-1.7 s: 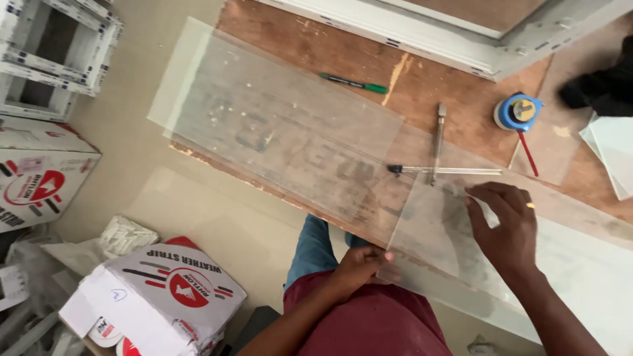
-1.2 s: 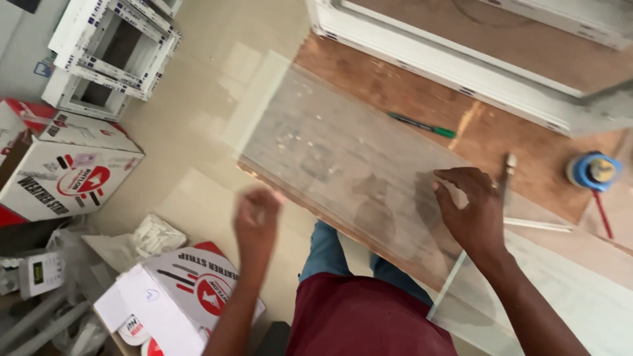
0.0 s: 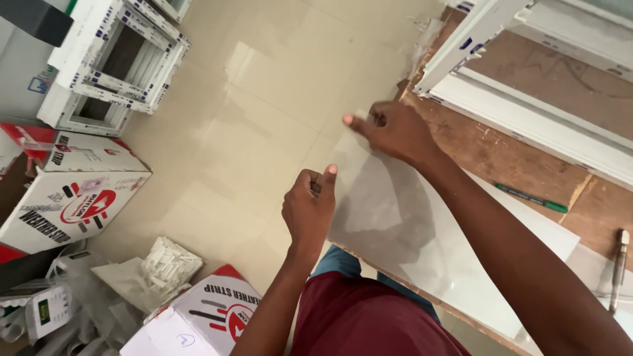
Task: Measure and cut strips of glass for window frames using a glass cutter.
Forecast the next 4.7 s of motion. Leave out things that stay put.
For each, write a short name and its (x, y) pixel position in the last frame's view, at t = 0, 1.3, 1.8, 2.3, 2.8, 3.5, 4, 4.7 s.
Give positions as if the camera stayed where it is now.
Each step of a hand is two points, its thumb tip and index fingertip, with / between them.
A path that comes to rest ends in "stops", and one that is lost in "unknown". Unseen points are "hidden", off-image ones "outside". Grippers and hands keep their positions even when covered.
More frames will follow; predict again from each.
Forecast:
frosted glass pane: (450, 227) (458, 248) (490, 259) (513, 285) outside outside outside outside
metal glass cutter: (618, 272) (618, 272) (498, 284) (398, 293) (314, 302) (326, 304) (321, 298) outside
left hand: (334, 169)/(323, 191) (364, 162)/(361, 195) (371, 159)/(381, 188) (399, 221)/(391, 233) (410, 320)/(399, 318) (412, 326)/(400, 323) (409, 321)/(397, 319) (405, 326)/(393, 322)
right hand: (346, 121)/(380, 139) (620, 295)/(619, 305) unknown

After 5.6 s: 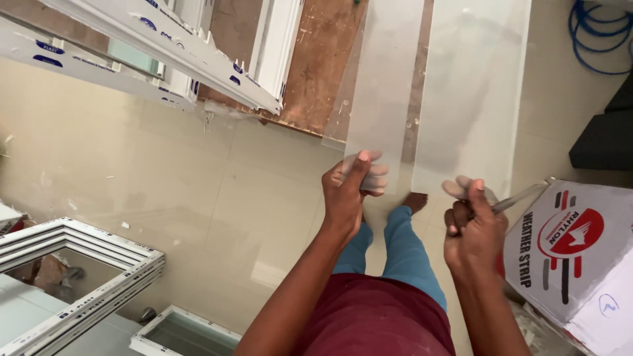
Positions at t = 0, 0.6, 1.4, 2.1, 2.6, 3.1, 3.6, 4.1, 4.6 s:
frosted glass pane: (473, 89) (421, 108) (388, 81) stops
frosted glass strip: (383, 84) (334, 146) (329, 115) (409, 264) (371, 119) (362, 79) (366, 67) stops
metal glass cutter: (506, 203) (418, 241) (472, 212) (494, 265) (412, 130) (395, 77) (399, 148) (380, 184) (374, 189)
left hand: (364, 153)/(379, 155) (319, 238)/(331, 229) (292, 227)/(300, 217) (331, 250)/(330, 251) (385, 89)/(357, 37) (396, 49)/(369, 7) (395, 41)/outside (396, 39)/outside (393, 40)/outside
right hand: (481, 181)/(462, 183) (400, 235)/(383, 232) (443, 210)/(447, 211) (469, 254)/(470, 251) (397, 126)/(392, 147) (384, 79)/(380, 98) (378, 148)/(398, 135) (364, 205)/(382, 166) (362, 204)/(377, 169)

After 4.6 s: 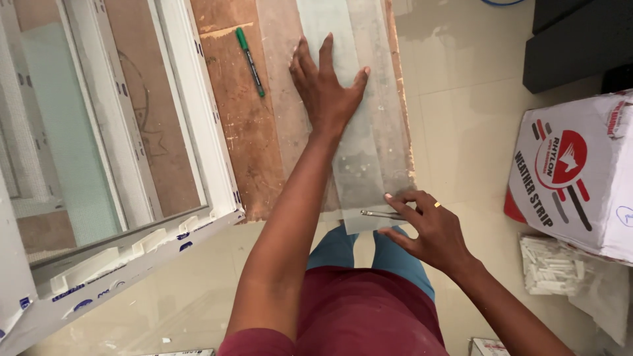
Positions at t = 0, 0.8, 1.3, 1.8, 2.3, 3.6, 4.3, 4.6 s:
metal glass cutter: (390, 216) (390, 226) (381, 231) (374, 231) (377, 228) (382, 235) stops
left hand: (365, 70)/(327, 35) (364, 68)/(328, 33) (363, 69)/(325, 32) (366, 69)/(328, 30) (367, 69)/(330, 30) (366, 72)/(330, 38) (368, 74)/(331, 43) (385, 88)/(352, 52)
right hand: (383, 232)/(387, 196) (387, 230)/(391, 211) (384, 230)/(386, 213) (378, 231)/(380, 214) (379, 230)/(382, 212) (386, 235)/(386, 218) stops

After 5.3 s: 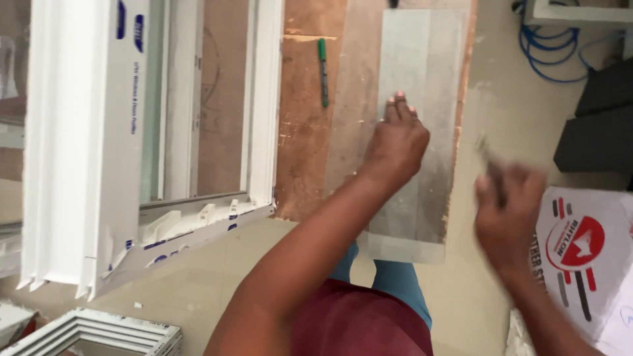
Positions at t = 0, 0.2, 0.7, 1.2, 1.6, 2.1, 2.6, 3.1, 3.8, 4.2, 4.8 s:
metal glass cutter: (493, 173) (441, 78) (347, 44) (347, 44) (347, 44) (347, 44) (347, 44) (347, 44) (347, 44) (347, 44) outside
oil swab stick with black tip: (394, 3) (394, 3) outside outside (470, 34) (457, 46) (443, 69) (403, 204) (469, 123) outside outside
left hand: (405, 137)/(406, 108) (408, 141)/(404, 110) (406, 143)/(408, 117) (398, 142)/(405, 110) (395, 149)/(403, 112) (393, 155)/(402, 110) (396, 156)/(405, 113) (399, 140)/(400, 98) (391, 117)/(399, 86) (411, 113)/(414, 90) (415, 108)/(420, 87)
right hand: (477, 184)/(489, 172) (448, 101)/(453, 82) (411, 10)/(421, 5) outside (463, 19)/(459, 12) (456, 41)/(456, 31) (446, 65)/(445, 57) (404, 194)/(405, 177) (471, 131)/(478, 130) outside (422, 20)/(421, 8)

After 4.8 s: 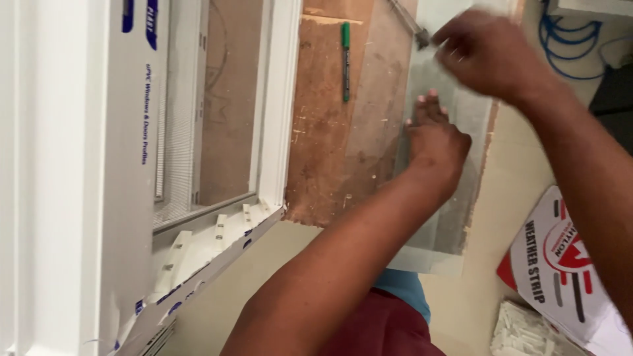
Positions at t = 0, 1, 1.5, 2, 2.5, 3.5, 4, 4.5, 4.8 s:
frosted glass pane: (465, 124) (465, 124) (465, 124) (465, 124) (465, 124) (465, 124) (465, 124) (465, 124) (424, 157)
frosted glass strip: (432, 119) (432, 119) (432, 119) (432, 119) (432, 119) (432, 119) (432, 119) (432, 119) (406, 154)
metal glass cutter: (457, 54) (497, 10) outside outside (496, 62) (458, 309) (464, 335) (438, 314) (420, 314)
left hand: (443, 149)/(442, 123) (443, 145)/(443, 115) (439, 154)/(444, 121) (437, 159)/(444, 131) (440, 148)/(443, 123) (431, 140)/(445, 101) (420, 157)/(449, 103) (409, 281)/(396, 275) (398, 268)/(398, 266)
right hand: (444, 64)/(441, 50) outside outside outside (495, 44)/(492, 47) (439, 279)/(444, 266) (437, 325)/(437, 314) (420, 318)/(423, 299) (410, 321)/(405, 305)

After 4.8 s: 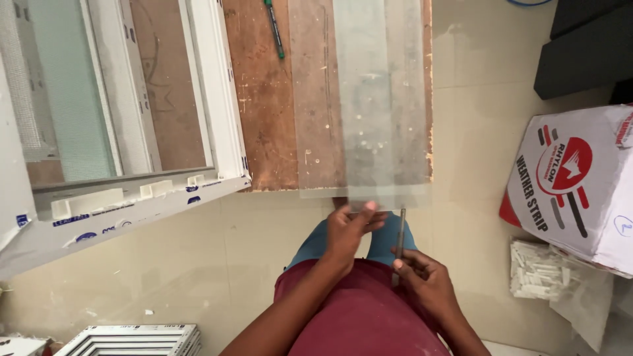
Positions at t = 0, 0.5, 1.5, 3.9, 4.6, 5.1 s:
frosted glass pane: (382, 97) (381, 99) (375, 99) (279, 169) stops
frosted glass strip: (366, 99) (364, 101) (356, 101) (278, 175) stops
metal glass cutter: (400, 245) (390, 246) (428, 219) outside outside outside
left hand: (372, 204)/(375, 207) (361, 201)/(362, 205) (361, 199)/(369, 203) outside outside unknown
right hand: (396, 262)/(393, 251) (386, 260)/(381, 251) (410, 216)/(396, 216) outside outside outside

